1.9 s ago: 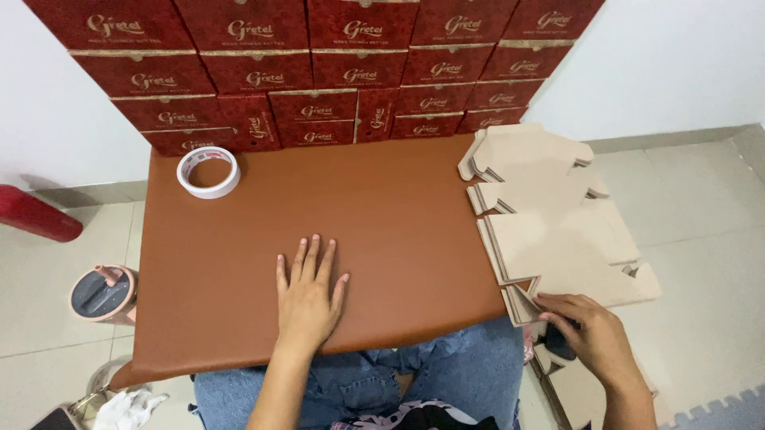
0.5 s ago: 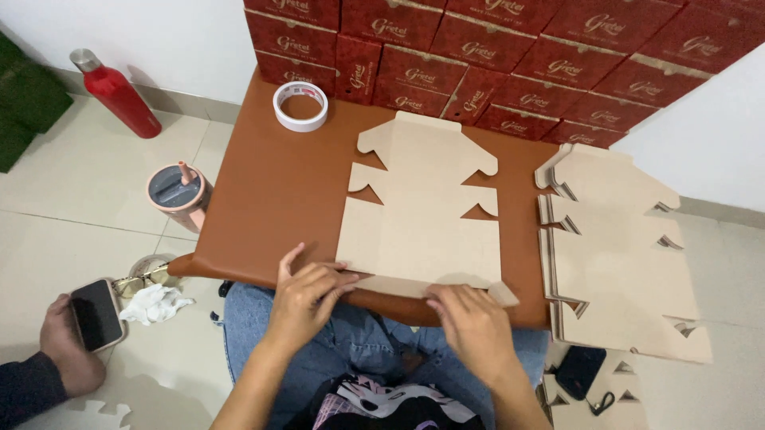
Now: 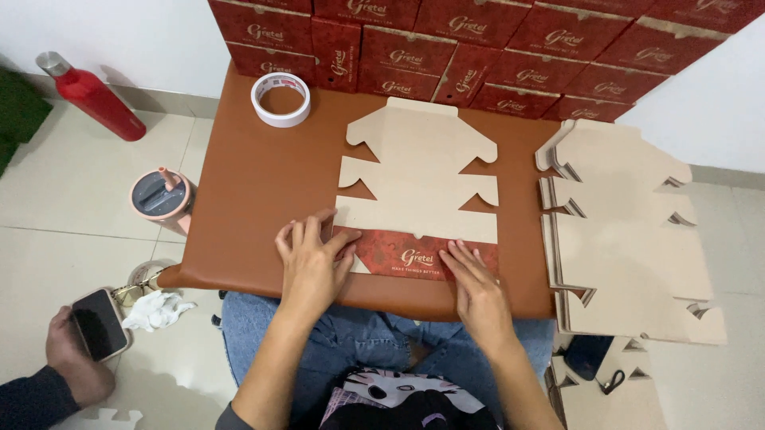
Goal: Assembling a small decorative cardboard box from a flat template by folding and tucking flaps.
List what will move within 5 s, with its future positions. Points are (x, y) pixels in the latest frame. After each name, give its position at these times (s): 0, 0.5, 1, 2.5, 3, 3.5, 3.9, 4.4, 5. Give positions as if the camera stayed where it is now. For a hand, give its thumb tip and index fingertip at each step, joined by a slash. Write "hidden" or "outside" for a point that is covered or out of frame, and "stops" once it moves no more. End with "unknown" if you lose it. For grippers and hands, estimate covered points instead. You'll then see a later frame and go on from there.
red and tan cardboard box template: (418, 195) (424, 195) (420, 235) (407, 213) (424, 192) (417, 235) (402, 228) (416, 230) (404, 232)
left hand: (352, 252)/(355, 239) (346, 252)/(364, 221) (336, 309)/(361, 286) (348, 224)/(337, 165) (359, 178)/(361, 165) (350, 262)/(358, 249) (357, 213)/(343, 195) (359, 214)/(347, 195) (366, 215)/(373, 182)
right hand: (458, 274)/(441, 253) (334, 303)/(355, 247) (481, 325)/(464, 286) (450, 225)/(477, 189) (491, 201)/(495, 186) (497, 260)/(483, 251) (461, 221)/(461, 190) (352, 261)/(368, 214) (442, 207)/(436, 185)

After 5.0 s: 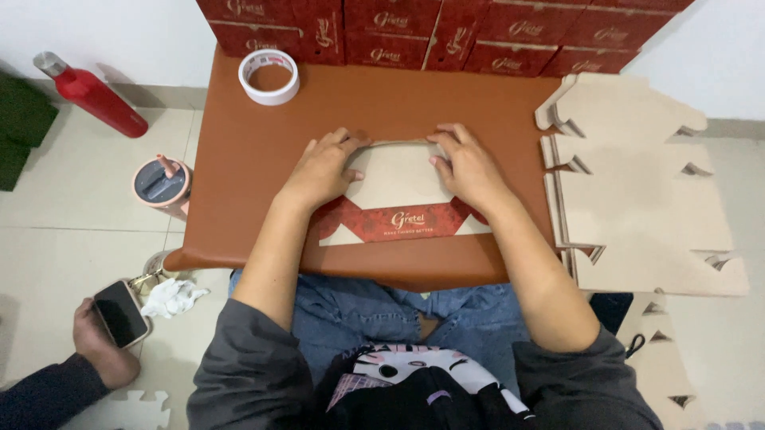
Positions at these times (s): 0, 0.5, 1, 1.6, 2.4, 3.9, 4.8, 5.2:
red and tan cardboard box template: (400, 193) (409, 189) (408, 189) (396, 186) (413, 181) (386, 175) (351, 199) (344, 190)
left hand: (361, 178)/(365, 144) (363, 173)/(365, 150) (362, 174)/(363, 146) (356, 172)/(367, 142) (364, 183)/(343, 144) (293, 118)/(287, 116) (264, 149)/(283, 137) (246, 161)/(225, 125)
right hand: (437, 165)/(431, 143) (392, 158)/(368, 139) (474, 177)/(480, 153) (425, 195)/(427, 163) (427, 218)/(438, 178) (403, 262)/(404, 215) (288, 268)/(286, 205) (297, 289)/(285, 254)

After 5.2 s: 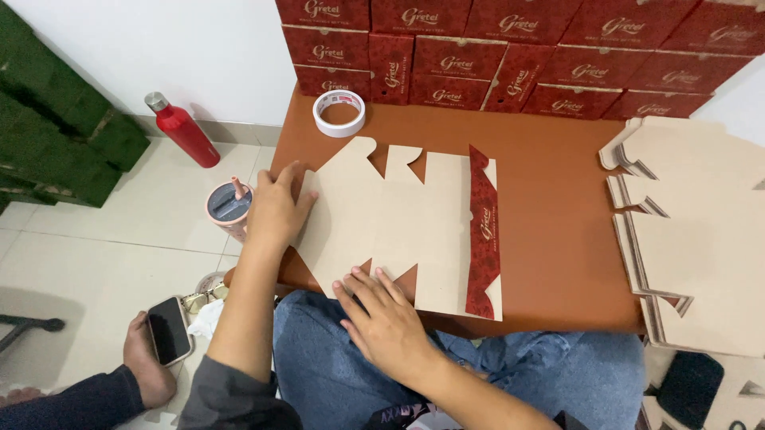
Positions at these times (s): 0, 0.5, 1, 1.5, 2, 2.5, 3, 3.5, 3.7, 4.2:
red and tan cardboard box template: (397, 229) (409, 229) (442, 225) (440, 226) (441, 229) (449, 232) (428, 226) (432, 225) (428, 224) (422, 219)
left hand: (311, 197)/(298, 165) (328, 241)/(305, 204) (429, 287)/(444, 237) (414, 237)/(397, 196) (425, 248)/(396, 201) (405, 272)/(394, 232) (406, 301)/(383, 252) (454, 304)/(442, 272) (454, 296)/(441, 271) (424, 263)/(415, 223)
right hand: (345, 320)/(337, 284) (371, 319)/(379, 269) (469, 290)/(476, 250) (436, 302)/(445, 251) (435, 305)/(444, 253) (512, 296)/(511, 277) (533, 331)/(540, 281) (543, 261)/(554, 232) (553, 306)/(544, 269) (506, 260)/(518, 260)

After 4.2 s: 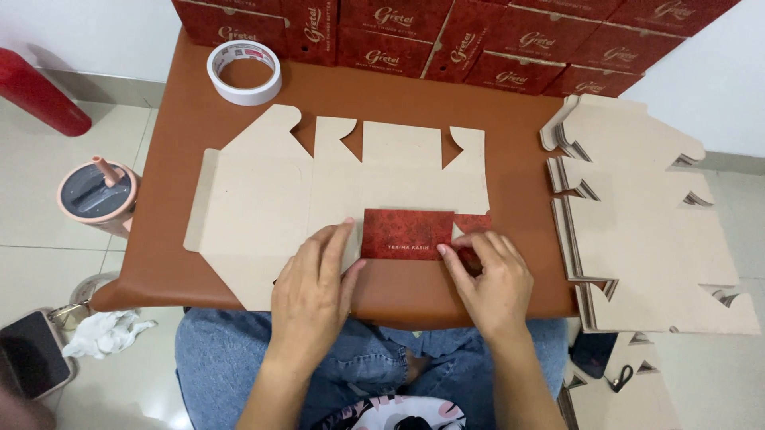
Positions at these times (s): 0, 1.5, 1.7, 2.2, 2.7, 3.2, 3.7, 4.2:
red and tan cardboard box template: (353, 209) (347, 207) (348, 196) (391, 187) (383, 187) (398, 196) (379, 192) (404, 205)
left hand: (357, 262)/(344, 217) (302, 240)/(300, 220) (313, 267)/(298, 209) (307, 183)/(297, 128) (405, 338)/(370, 301) (414, 299)/(411, 250) (418, 303)/(411, 252) (397, 309)/(403, 248)
right hand: (446, 249)/(459, 249) (314, 306)/(305, 255) (451, 273)/(497, 231) (433, 332)/(432, 315) (508, 251)/(524, 239) (455, 322)/(459, 282) (445, 282)/(443, 253) (485, 287)/(522, 252)

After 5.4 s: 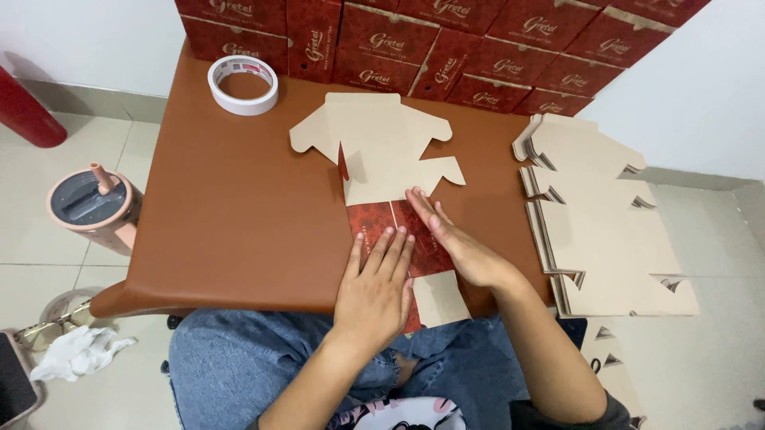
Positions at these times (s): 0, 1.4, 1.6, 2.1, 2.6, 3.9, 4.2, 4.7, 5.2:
red and tan cardboard box template: (382, 203) (384, 206) (375, 210) (420, 215) (420, 210) (416, 218) (435, 225) (408, 221) (410, 219)
left hand: (410, 280)/(412, 238) (423, 277)/(418, 232) (441, 258)/(413, 217) (433, 248)/(427, 243) (431, 245)/(434, 250) (364, 279)/(371, 282) (441, 346)/(433, 287) (375, 319)/(379, 311) (385, 301)/(397, 274)
right hand: (436, 220)/(415, 196) (530, 245)/(493, 208) (525, 284)/(532, 252) (482, 321)/(487, 309) (481, 286)/(477, 276) (507, 299)/(486, 295) (458, 300)/(435, 290) (421, 275)/(430, 270) (443, 268)/(427, 258)

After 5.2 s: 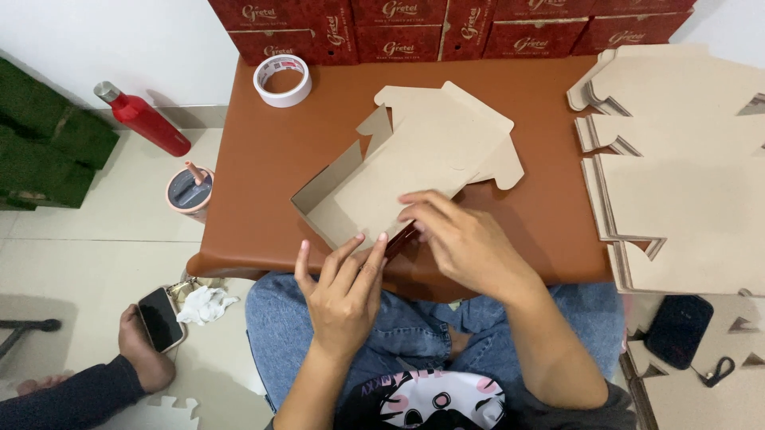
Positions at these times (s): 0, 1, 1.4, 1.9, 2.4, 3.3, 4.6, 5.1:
red and tan cardboard box template: (394, 179) (390, 182) (387, 181) (397, 186) (405, 189) (408, 175) (405, 173) (414, 163)
left hand: (378, 259)/(382, 233) (380, 255)/(388, 238) (381, 254)/(389, 239) (443, 288)/(456, 249) (347, 216)/(358, 219) (395, 223)/(404, 214) (354, 218)/(367, 183) (292, 103)/(309, 111)
right hand: (432, 226)/(413, 217) (430, 216)/(420, 221) (417, 223)/(401, 229) (512, 201)/(488, 169) (383, 277)/(406, 245) (426, 246)/(420, 240) (458, 247)/(451, 222) (494, 60)/(493, 61)

